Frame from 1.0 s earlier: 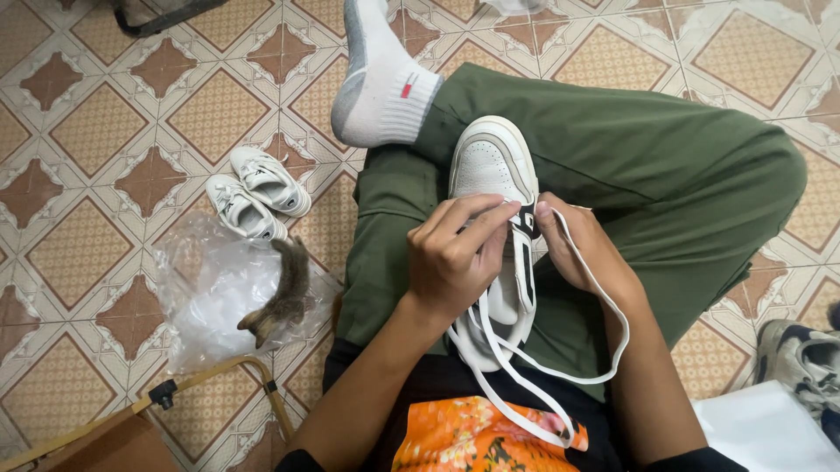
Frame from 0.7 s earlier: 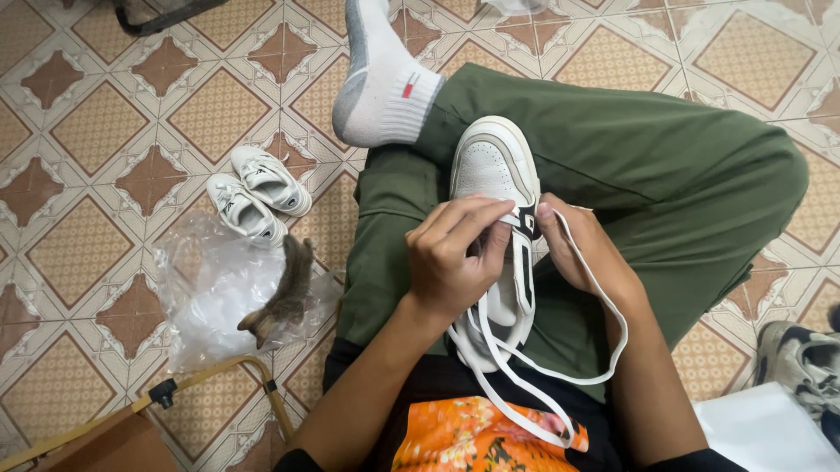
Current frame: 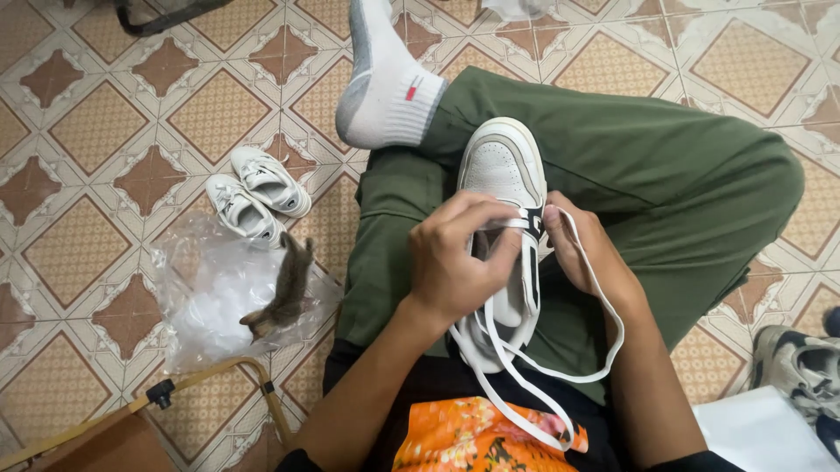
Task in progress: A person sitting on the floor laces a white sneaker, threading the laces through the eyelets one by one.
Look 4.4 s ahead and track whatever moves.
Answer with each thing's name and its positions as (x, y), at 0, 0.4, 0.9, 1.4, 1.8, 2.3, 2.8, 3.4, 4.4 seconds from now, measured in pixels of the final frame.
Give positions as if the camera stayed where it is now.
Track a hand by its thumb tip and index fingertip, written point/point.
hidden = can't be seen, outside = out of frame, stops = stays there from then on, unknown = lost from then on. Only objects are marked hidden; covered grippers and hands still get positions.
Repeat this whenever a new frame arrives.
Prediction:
left hand: (513, 222)/(514, 217) (530, 234)/(515, 232) (520, 245)/(491, 233) (519, 249)/(511, 240) (529, 257)/(518, 267) (521, 242)/(510, 243) (521, 239)/(512, 234) (524, 245)/(509, 247) (534, 250)/(518, 242)
right hand: (548, 203)/(541, 226) (544, 207)/(539, 231) (529, 225)/(527, 228) (515, 243)/(527, 227) (527, 234)/(523, 225) (539, 257)/(537, 214) (532, 249)/(521, 220) (515, 257)/(514, 236) (527, 246)/(524, 226)

